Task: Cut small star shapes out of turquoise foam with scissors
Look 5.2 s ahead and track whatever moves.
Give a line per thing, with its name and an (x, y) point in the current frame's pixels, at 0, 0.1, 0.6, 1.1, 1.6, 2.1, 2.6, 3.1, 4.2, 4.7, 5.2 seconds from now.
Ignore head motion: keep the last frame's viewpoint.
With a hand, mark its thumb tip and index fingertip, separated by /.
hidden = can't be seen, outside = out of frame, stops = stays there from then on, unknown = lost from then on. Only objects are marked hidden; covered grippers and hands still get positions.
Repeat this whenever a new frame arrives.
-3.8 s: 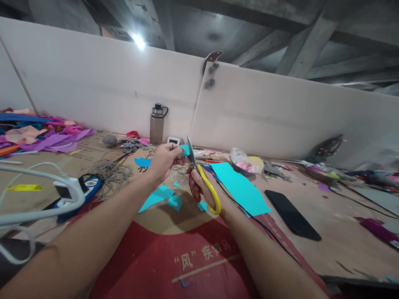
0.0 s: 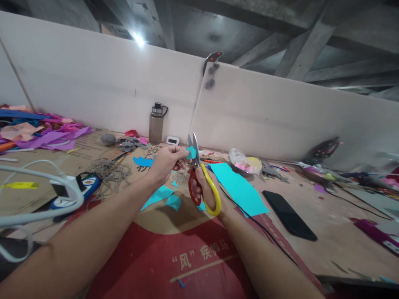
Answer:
small turquoise foam piece: (191, 153) (192, 153) (182, 145) (183, 148) (182, 149) (182, 150) (182, 150) (183, 151) (187, 153) (184, 152) (182, 148)
left hand: (193, 152)/(186, 158) (193, 152)/(186, 158) (188, 148)/(181, 148) (185, 153)/(182, 154) (185, 154)/(181, 155) (184, 155)/(182, 156) (185, 154)/(182, 155) (188, 150)/(180, 152) (188, 154)/(184, 155) (187, 152)/(181, 150) (183, 152)/(179, 153)
right hand: (193, 166)/(195, 179) (194, 165)/(194, 178) (196, 165)/(192, 172) (193, 168)/(187, 176) (192, 169)/(187, 178) (190, 170)/(186, 178) (188, 170)/(188, 178) (191, 168)/(188, 177) (194, 166)/(191, 176) (195, 164)/(193, 174) (193, 169)/(185, 176)

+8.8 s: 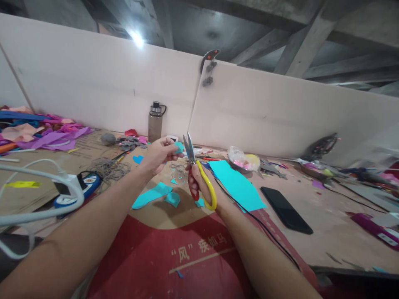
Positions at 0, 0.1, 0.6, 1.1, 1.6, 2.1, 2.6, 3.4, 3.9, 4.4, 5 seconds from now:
small turquoise foam piece: (180, 147) (179, 145) (181, 147) (180, 147) (180, 148) (180, 148) (182, 148) (187, 148) (188, 150) (180, 146) (180, 145)
left hand: (184, 149)/(174, 147) (184, 148)/(176, 145) (185, 146)/(177, 149) (187, 149)/(178, 147) (186, 150)/(178, 148) (184, 145)/(177, 148) (183, 146)/(178, 150) (189, 151)/(184, 156) (192, 152)/(184, 156) (184, 148)/(177, 147) (185, 146)/(180, 146)

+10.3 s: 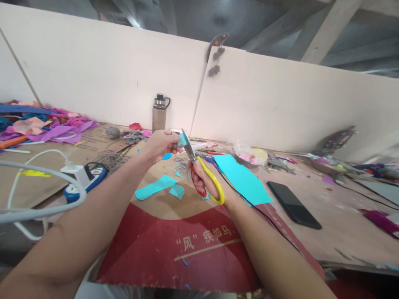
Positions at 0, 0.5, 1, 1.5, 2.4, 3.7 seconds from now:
left hand: (183, 141)/(179, 143) (184, 140)/(180, 142) (186, 137)/(181, 140) (191, 141)/(182, 143) (184, 138)/(176, 137) (185, 136)/(180, 137)

